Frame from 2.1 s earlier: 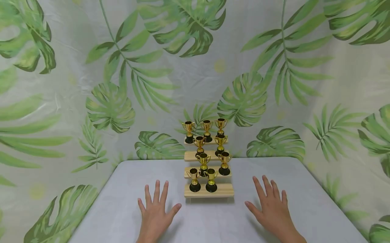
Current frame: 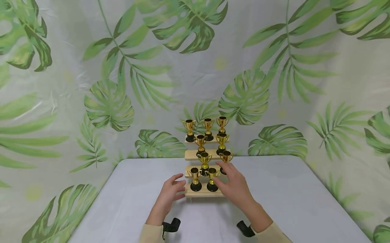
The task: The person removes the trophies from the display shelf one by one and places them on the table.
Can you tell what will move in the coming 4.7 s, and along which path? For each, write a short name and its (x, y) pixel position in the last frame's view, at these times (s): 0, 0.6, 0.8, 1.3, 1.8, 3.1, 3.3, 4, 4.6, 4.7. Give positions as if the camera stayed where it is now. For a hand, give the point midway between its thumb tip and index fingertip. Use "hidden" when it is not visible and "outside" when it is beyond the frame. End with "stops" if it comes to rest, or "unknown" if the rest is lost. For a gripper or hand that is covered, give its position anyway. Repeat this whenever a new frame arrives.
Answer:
small gold trophy with black base: (212, 180) (212, 180) (212, 180) (212, 180) (212, 181) (223, 173) (228, 171) (241, 170) (245, 169) (246, 169)
left hand: (187, 176) (188, 178) (189, 180) (191, 185) stops
right hand: (216, 170) (214, 170) (213, 170) (212, 171) (212, 171) (224, 163) (228, 161) (240, 160) (245, 159) (245, 159)

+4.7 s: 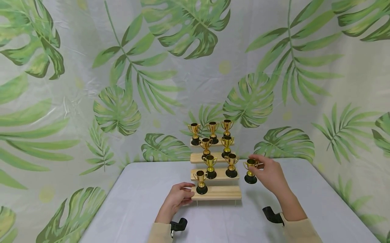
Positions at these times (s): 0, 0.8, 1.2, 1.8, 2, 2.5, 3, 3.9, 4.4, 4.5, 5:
small gold trophy with black base: (251, 171) (250, 175) (248, 177) stops
right hand: (250, 161) (250, 165) (248, 167) (248, 169) (248, 170) (248, 170) (250, 169) (253, 162) (253, 158) (253, 158) (249, 158)

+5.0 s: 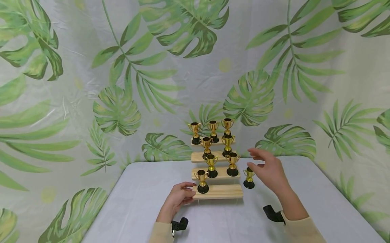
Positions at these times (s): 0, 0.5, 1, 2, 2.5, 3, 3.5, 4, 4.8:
small gold trophy with black base: (202, 182) (202, 182) (202, 182) (202, 182) (202, 182) (203, 182) (202, 183) (204, 184) (216, 184)
right hand: (250, 156) (244, 157) (235, 161) (209, 171) (204, 173) (201, 173) (201, 173) (203, 174) (215, 175)

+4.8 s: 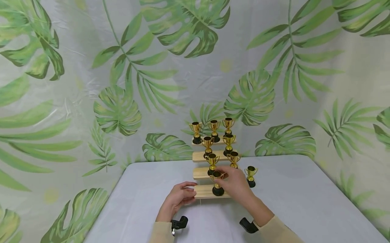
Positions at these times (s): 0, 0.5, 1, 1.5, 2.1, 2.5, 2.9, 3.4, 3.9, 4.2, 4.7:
small gold trophy with black base: (218, 184) (229, 183) (240, 180) (248, 180) (253, 182) (253, 183) (253, 185) stops
right hand: (216, 174) (228, 173) (240, 170) (248, 169) (254, 171) (254, 173) (255, 174) (254, 176) stops

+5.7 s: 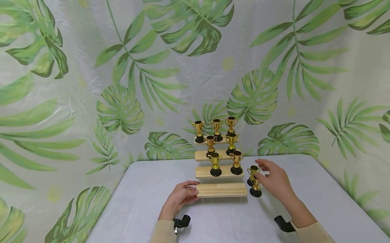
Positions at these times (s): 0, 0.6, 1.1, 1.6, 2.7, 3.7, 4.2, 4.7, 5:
small gold trophy with black base: (236, 163) (236, 163) (236, 163) (236, 163) (236, 163) (242, 160) (248, 158) (257, 157) (261, 157)
right hand: (257, 166) (252, 159) (243, 154) (239, 154) (238, 153) (244, 151) (251, 149) (259, 147) (264, 148)

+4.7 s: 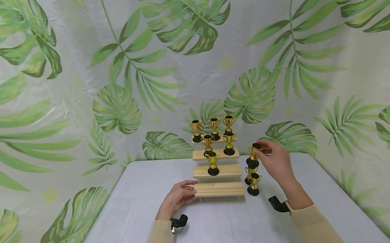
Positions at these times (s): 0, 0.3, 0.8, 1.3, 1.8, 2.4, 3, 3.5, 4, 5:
small gold trophy with black base: (254, 156) (259, 156) (266, 160) (268, 164) (267, 167) (266, 171) (267, 175) stops
right hand: (257, 146) (262, 147) (269, 151) (271, 154) (269, 158) (268, 162) (268, 166) (268, 167) (269, 167) (272, 161)

